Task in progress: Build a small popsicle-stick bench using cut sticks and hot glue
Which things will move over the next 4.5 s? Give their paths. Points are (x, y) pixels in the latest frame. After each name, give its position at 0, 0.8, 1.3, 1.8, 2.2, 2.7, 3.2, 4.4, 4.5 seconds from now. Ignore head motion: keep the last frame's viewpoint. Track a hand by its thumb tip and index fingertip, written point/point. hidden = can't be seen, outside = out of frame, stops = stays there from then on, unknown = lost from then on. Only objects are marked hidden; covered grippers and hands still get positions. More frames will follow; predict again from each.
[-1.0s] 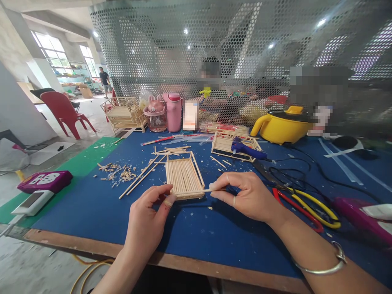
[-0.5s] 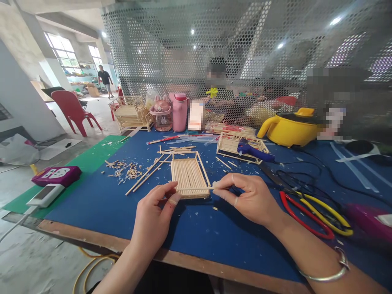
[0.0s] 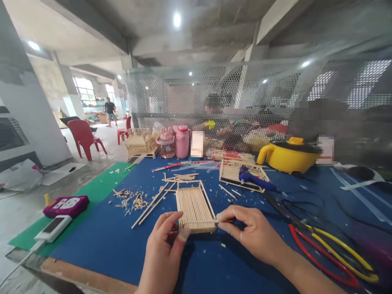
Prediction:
thin wooden stick: (200, 222) (226, 215) (204, 228) (198, 232) (197, 235) (199, 233) (199, 232) stops
left hand: (184, 226)/(184, 214) (176, 236)/(183, 220) (173, 231)/(177, 215) (181, 232)/(183, 217) stops
right hand: (221, 222)/(220, 225) (243, 238)/(238, 226) (228, 245)/(221, 237) (223, 250)/(215, 241) (224, 248)/(216, 239) (226, 246)/(218, 236) (223, 242)/(219, 236) (220, 238)/(217, 234) (220, 238)/(217, 235)

